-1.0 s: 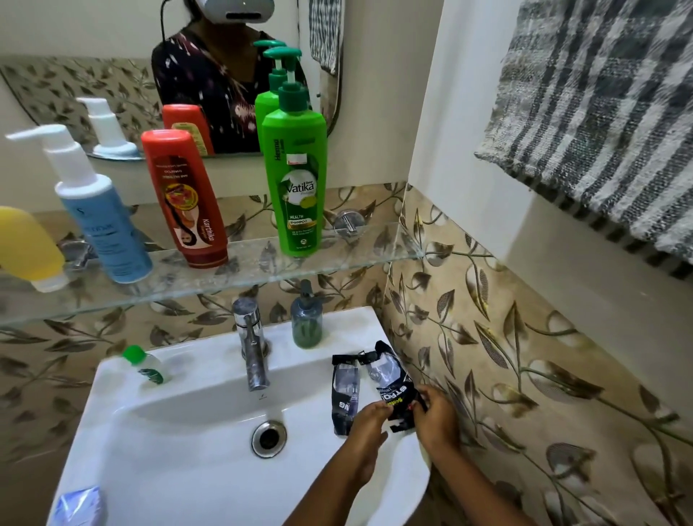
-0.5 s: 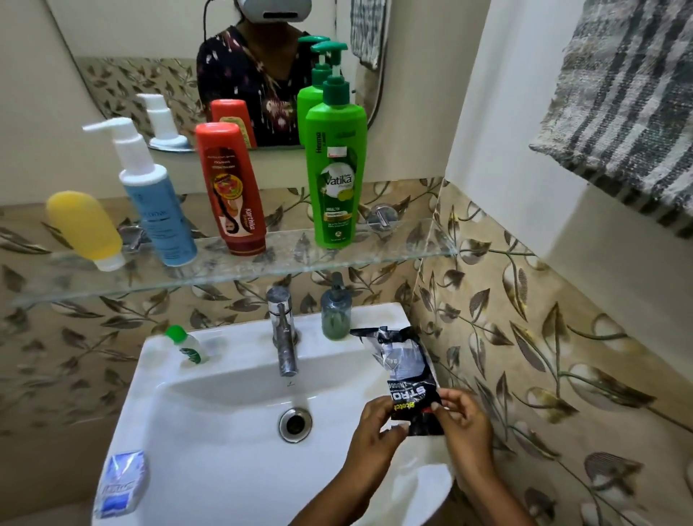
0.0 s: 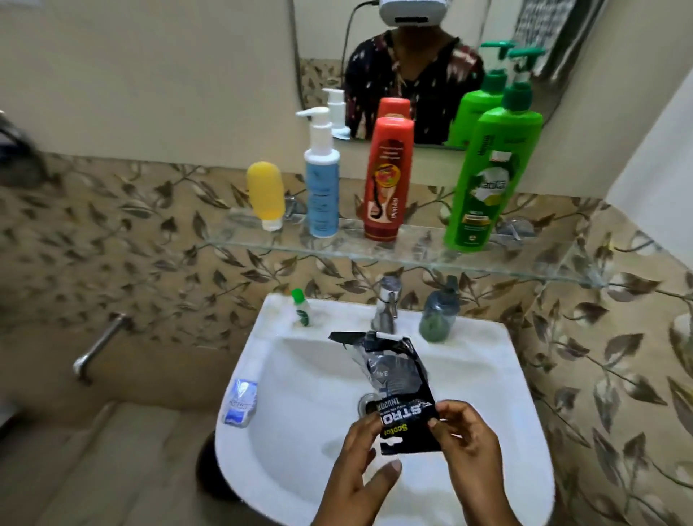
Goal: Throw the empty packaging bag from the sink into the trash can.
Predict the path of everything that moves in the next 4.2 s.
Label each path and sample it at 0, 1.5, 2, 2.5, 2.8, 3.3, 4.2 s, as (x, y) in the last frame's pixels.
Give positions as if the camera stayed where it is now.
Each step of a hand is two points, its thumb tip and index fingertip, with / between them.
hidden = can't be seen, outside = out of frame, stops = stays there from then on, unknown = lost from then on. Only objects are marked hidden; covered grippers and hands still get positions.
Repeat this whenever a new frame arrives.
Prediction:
black torn packaging bag: (395, 390) (166, 400) (173, 406) hidden hidden hidden hidden
small blue and white packet: (240, 401) (240, 401) (240, 401) (240, 401) (240, 401) (241, 402) (167, 395)
left hand: (400, 457)/(393, 412) (82, 406)/(125, 408) (38, 432)/(87, 426) (64, 432)/(109, 427) (144, 401)/(165, 399) (224, 407)/(224, 394) (152, 403)/(156, 393)
right hand: (430, 423)/(431, 416) (189, 378)/(189, 381) (181, 393)/(188, 389) (177, 390)/(184, 387) (189, 347)/(189, 337) (252, 398)/(262, 381) (179, 382)/(177, 381)

